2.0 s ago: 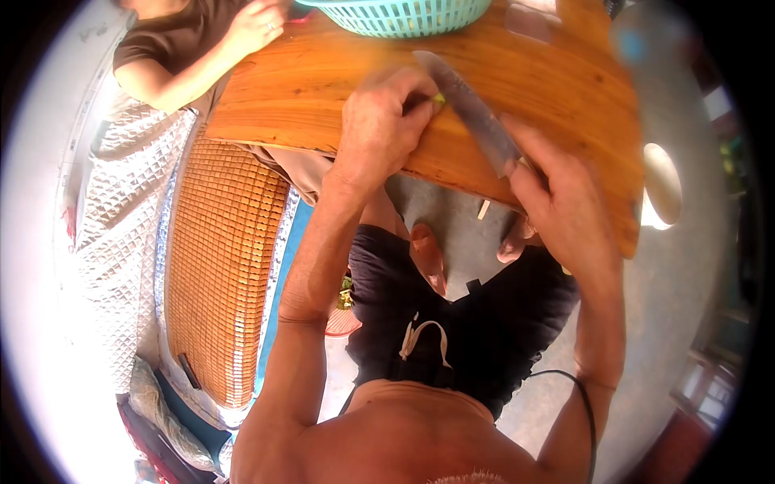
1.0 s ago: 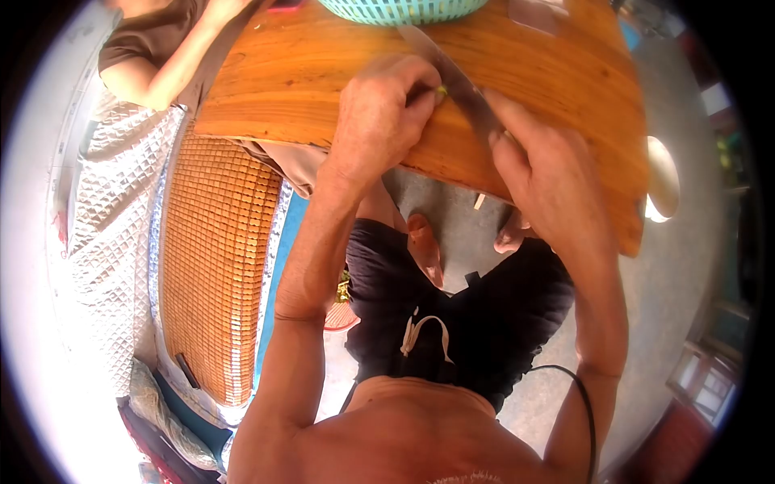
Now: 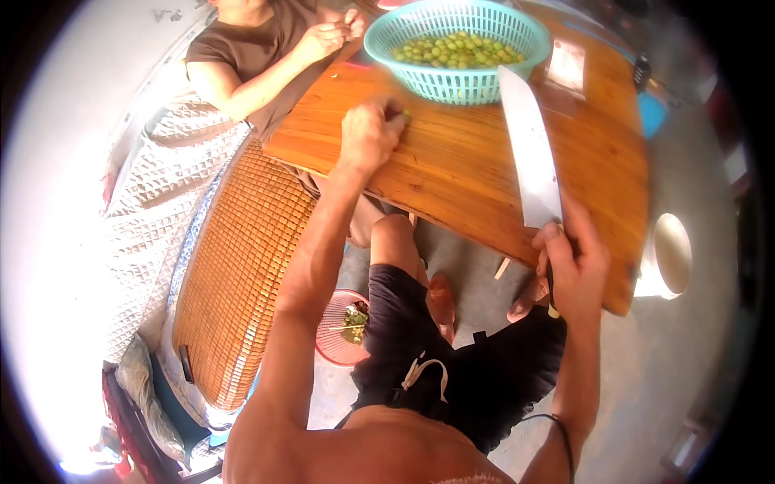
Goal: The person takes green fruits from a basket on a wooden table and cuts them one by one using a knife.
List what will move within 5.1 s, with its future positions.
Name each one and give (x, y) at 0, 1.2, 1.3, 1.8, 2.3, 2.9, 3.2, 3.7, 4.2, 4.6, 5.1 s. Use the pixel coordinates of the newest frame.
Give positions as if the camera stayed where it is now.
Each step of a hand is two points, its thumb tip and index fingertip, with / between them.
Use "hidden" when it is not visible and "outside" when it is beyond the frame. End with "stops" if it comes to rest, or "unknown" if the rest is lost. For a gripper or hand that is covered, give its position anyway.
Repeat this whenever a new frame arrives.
large kitchen knife: (535, 169) (588, 181) (588, 179) (589, 178) (552, 186) (507, 192) (503, 189) (492, 175) (484, 166) (486, 165) (586, 188)
small green fruit: (404, 116) hidden hidden hidden (387, 78) (387, 78) hidden hidden hidden hidden hidden
small green fruit: hidden hidden hidden (461, 32) (470, 161) (471, 161) (472, 162) (471, 161) (470, 161) (470, 162) (421, 121)
left hand: (409, 116)/(398, 111) (463, 72)/(452, 76) (467, 76)/(457, 79) (450, 43)/(458, 31) (465, 164)/(464, 154) (464, 163)/(462, 150) (464, 163)/(463, 150) (466, 162)/(463, 150) (467, 161)/(466, 150) (467, 163)/(466, 152) (423, 121)/(411, 115)
right hand: (551, 229)/(552, 185) (597, 241)/(604, 198) (596, 242)/(603, 200) (594, 240)/(601, 201) (566, 245)/(570, 205) (536, 232)/(528, 188) (533, 232)/(524, 189) (518, 215)/(510, 174) (511, 201)/(503, 165) (511, 198)/(504, 161) (594, 254)/(603, 201)

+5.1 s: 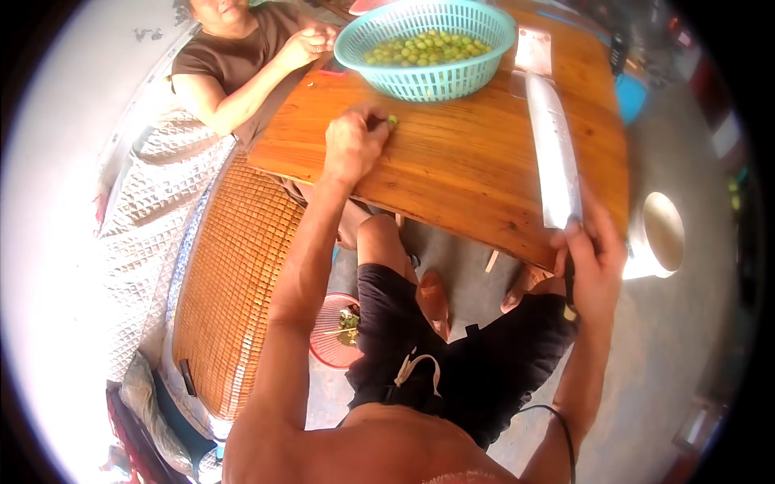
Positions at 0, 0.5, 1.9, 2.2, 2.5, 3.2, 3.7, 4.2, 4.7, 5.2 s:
large kitchen knife: (557, 169) (561, 166) (539, 169) (488, 175) (470, 178) (461, 168) (451, 156) (450, 152) (552, 157) (554, 158)
small green fruit: (391, 121) (363, 85) (361, 87) (361, 87) (361, 87) hidden hidden hidden hidden hidden
small green fruit: hidden hidden (433, 144) (438, 157) (437, 157) (438, 157) (437, 157) (437, 157) (363, 107) (356, 84)
left hand: (393, 121)/(382, 116) (360, 87)/(351, 83) (427, 149)/(431, 134) (438, 159)/(432, 148) (436, 160)/(429, 153) (439, 156)/(434, 146) (438, 158)/(434, 148) (437, 158)/(431, 149) (365, 106)/(356, 102) (330, 48)/(328, 38)
right hand: (572, 235)/(576, 181) (574, 225)/(580, 186) (555, 231)/(556, 190) (512, 229)/(508, 187) (496, 215)/(488, 169) (489, 199)/(477, 161) (478, 186)/(468, 148) (476, 185)/(463, 143) (568, 219)/(572, 172) (567, 221)/(574, 177)

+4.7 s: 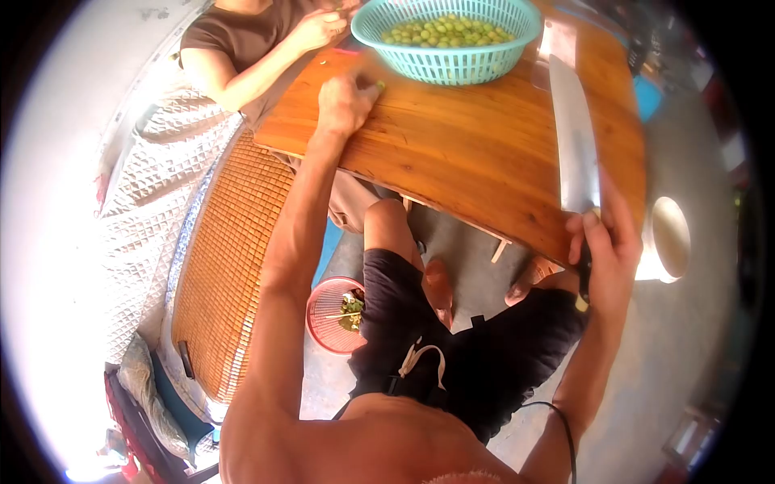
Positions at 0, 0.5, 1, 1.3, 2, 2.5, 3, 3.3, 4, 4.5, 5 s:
large kitchen knife: (576, 151) (578, 152) (584, 154) (585, 153) (566, 157) (537, 165) (514, 166) (511, 162) (493, 140) (514, 144) (564, 143)
small green fruit: (380, 86) (374, 62) (374, 62) (374, 62) (374, 62) (374, 62) (374, 62) (374, 62) hidden hidden hidden
small green fruit: hidden hidden hidden hidden (491, 150) (482, 143) (483, 144) (484, 144) (483, 144) (484, 142) (379, 78)
left hand: (381, 85)/(371, 81) (347, 24)/(346, 14) (450, 56)/(443, 56) (455, 64)/(454, 61) (482, 156)/(490, 144) (473, 146)/(472, 135) (476, 147)/(475, 134) (475, 143)/(474, 133) (476, 144)/(473, 133) (474, 143)/(471, 133) (383, 77)/(373, 75)
right hand: (589, 216)/(595, 168) (588, 218)/(597, 173) (592, 225)/(603, 174) (592, 223)/(604, 173) (577, 223)/(582, 185) (560, 216)/(558, 195) (539, 202)/(533, 171) (536, 195)/(530, 172) (517, 173)/(517, 156) (539, 191)/(535, 165) (580, 210)/(578, 169)

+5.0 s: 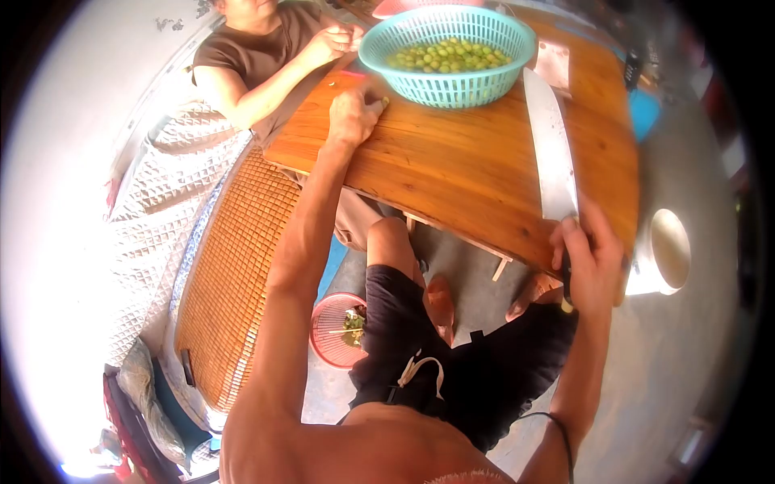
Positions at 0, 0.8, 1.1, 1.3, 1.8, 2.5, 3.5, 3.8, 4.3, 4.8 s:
large kitchen knife: (553, 161) (564, 161) (566, 161) (568, 159) (569, 160) (542, 173) (508, 187) (508, 186) (496, 176) (488, 163)
small green fruit: hidden hidden hidden hidden (451, 29) (472, 160) stops
left hand: (387, 101)/(378, 98) (440, 60)/(431, 51) (452, 77)/(452, 68) (466, 75)/(468, 66) (456, 20)/(454, 30) (467, 166)/(463, 154) stops
right hand: (569, 223)/(568, 184) (575, 222)/(578, 186) (576, 223)/(576, 186) (577, 220)/(578, 185) (579, 220)/(580, 184) (559, 224)/(559, 190) (531, 217)/(522, 198) (528, 218)/(519, 203) (519, 207)/(515, 195) (512, 189)/(510, 184)

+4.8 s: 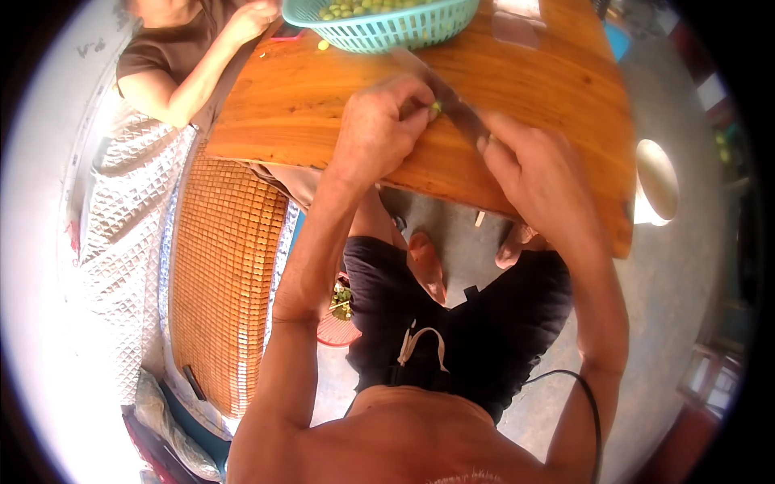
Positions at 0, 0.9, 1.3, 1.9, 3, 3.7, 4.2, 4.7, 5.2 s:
large kitchen knife: (457, 110) (539, 108) (535, 107) (533, 107) (522, 112) (517, 115) (520, 115) (519, 112) (493, 124)
small green fruit: (436, 108) (346, 79) (323, 61) (291, 38) hidden hidden hidden hidden hidden
small green fruit: hidden hidden hidden hidden hidden (309, 137) (395, 105) (407, 104) (419, 104)
left hand: (430, 109)/(425, 97) (352, 81)/(338, 76) (328, 47)/(316, 48) (383, 85)/(371, 81) (401, 78)/(395, 63) (335, 124)/(322, 111) (395, 122)/(375, 103) (423, 98)/(431, 84) (415, 108)/(413, 95)
right hand: (492, 138)/(487, 131) (569, 179)/(562, 134) (567, 177)/(559, 134) (565, 181)/(559, 134) (553, 181)/(544, 145) (547, 185)/(539, 144) (550, 187)/(543, 144) (549, 179)/(538, 145) (528, 171)/(517, 138)

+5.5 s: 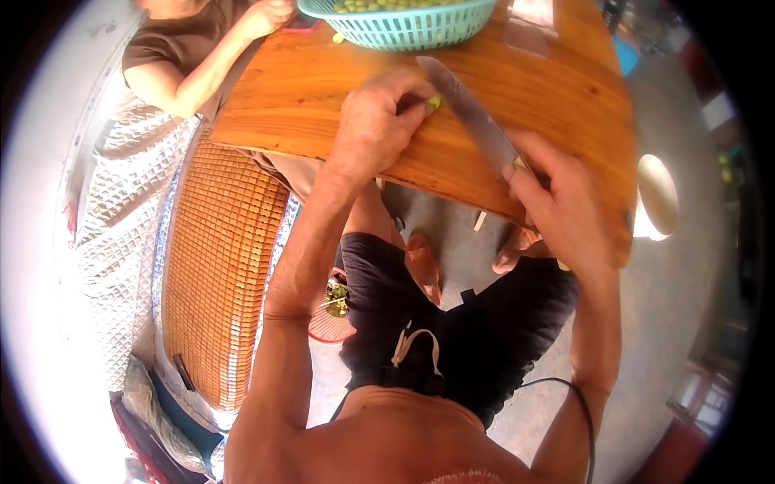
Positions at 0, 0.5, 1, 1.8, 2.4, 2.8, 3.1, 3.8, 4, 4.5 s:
large kitchen knife: (483, 127) (468, 124) (453, 113) (506, 100) (578, 114) (568, 114) (568, 114) (571, 116) stops
small green fruit: (434, 102) (432, 102) (432, 103) (433, 101) (359, 73) (318, 43) hidden hidden hidden hidden
left hand: (427, 107)/(425, 92) (424, 104)/(421, 95) (426, 104)/(422, 92) (428, 106)/(429, 94) (362, 76)/(356, 66) (321, 43)/(316, 38) (323, 39)/(318, 36) (444, 8)/outside (443, 6)/(433, 8) outside
right hand: (515, 164)/(504, 138) (505, 157)/(492, 140) (485, 147)/(479, 122) (534, 171)/(527, 136) (592, 188)/(586, 157) (585, 185)/(579, 151) (587, 187)/(581, 154) (584, 192)/(585, 160) stops

